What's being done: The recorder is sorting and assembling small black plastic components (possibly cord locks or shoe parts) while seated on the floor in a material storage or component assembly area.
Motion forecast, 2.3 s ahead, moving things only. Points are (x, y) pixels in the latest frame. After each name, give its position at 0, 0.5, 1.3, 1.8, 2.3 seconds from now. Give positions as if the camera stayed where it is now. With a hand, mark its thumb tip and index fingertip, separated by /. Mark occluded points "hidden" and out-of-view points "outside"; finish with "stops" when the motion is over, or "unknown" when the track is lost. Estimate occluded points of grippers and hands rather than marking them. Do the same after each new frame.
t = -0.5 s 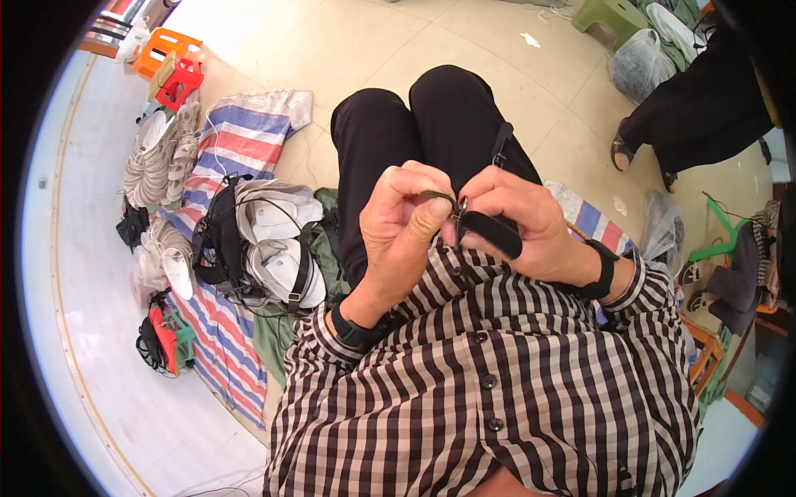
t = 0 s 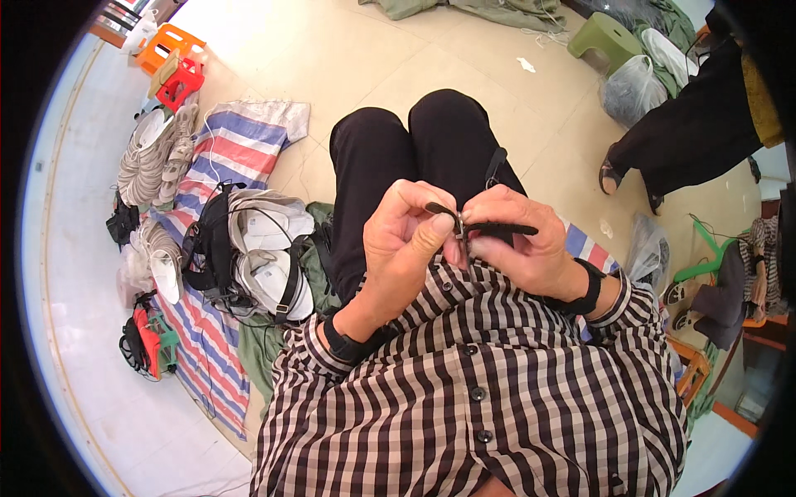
black strap with metal buckle: (461, 226) (479, 222) (457, 217) (462, 227) (468, 209)
left hand: (447, 217)/(439, 211) (463, 210)/(460, 210) (446, 203)/(437, 205) (452, 221)/(442, 215) (459, 218)/(463, 222)
right hand: (473, 238)/(472, 218) (488, 215)/(486, 220) (472, 236)/(480, 223) (472, 228)/(475, 230) (477, 224)/(484, 219)

